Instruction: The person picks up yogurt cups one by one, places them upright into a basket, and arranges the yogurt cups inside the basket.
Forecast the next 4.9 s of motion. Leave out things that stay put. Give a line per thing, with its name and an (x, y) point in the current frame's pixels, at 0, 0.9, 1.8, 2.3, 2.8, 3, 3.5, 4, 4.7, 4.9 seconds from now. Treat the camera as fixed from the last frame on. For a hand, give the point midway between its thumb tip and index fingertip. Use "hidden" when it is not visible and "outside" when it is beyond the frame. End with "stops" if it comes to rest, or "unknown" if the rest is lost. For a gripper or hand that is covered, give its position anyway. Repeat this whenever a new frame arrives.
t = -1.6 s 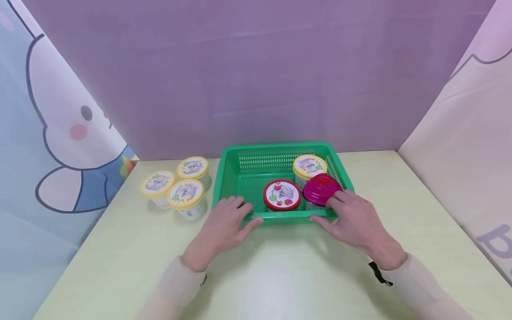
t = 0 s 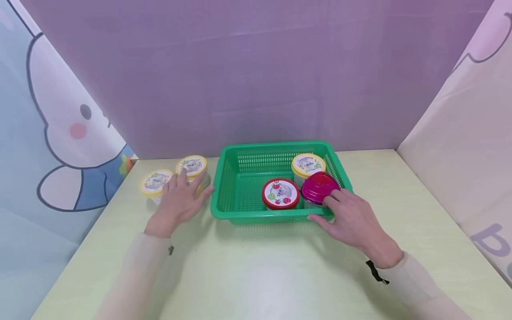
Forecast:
white yogurt cup with yellow lid: hidden (187, 198) (190, 197) (190, 190) (191, 179) (194, 174) (199, 167) (210, 160) (228, 156) (233, 153)
left hand: (206, 178) (202, 187) (202, 186) (201, 178) (202, 164) (205, 160) (212, 151) (220, 145) (240, 142) (246, 141)

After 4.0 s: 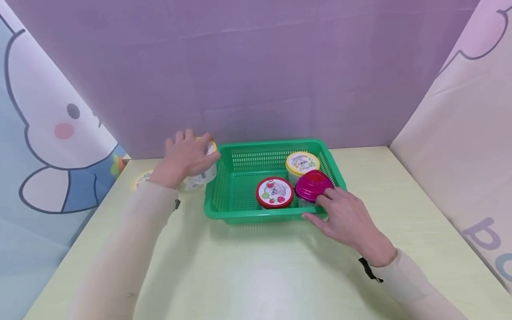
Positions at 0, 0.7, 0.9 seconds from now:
white yogurt cup with yellow lid: (202, 160) (221, 155) (227, 152)
left hand: (213, 145) (234, 141) (240, 140)

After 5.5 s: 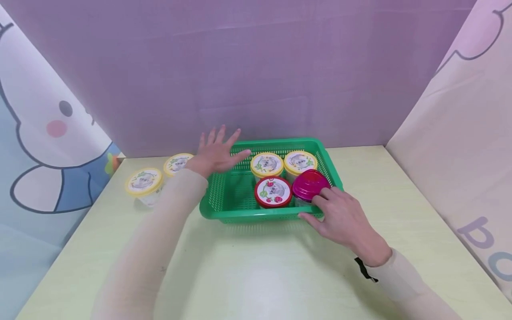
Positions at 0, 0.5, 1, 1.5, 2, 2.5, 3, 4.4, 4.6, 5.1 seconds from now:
white yogurt cup with yellow lid: (178, 167) (178, 167) (178, 167) (178, 167) (185, 172) (187, 175) (187, 174) (188, 154) (189, 150) hidden
left hand: (242, 140) (222, 139) (202, 143) (197, 154) (196, 159) (197, 163) (199, 161) (197, 138) (198, 135) unknown

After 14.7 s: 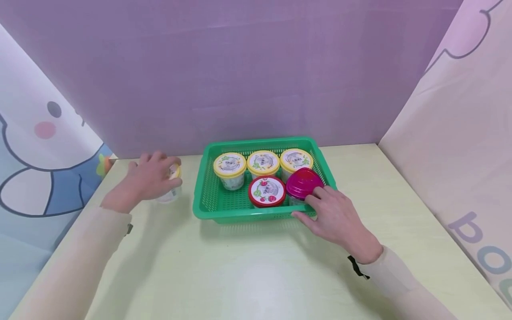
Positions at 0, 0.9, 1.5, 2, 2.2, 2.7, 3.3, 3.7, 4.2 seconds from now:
white yogurt cup with yellow lid: (164, 180) (174, 170) (195, 166) (213, 169) (220, 173) (227, 180) (230, 190) stops
left hand: (178, 171) (186, 159) (205, 155) (226, 161) (234, 165) (241, 173) (244, 187) (245, 193) (247, 196)

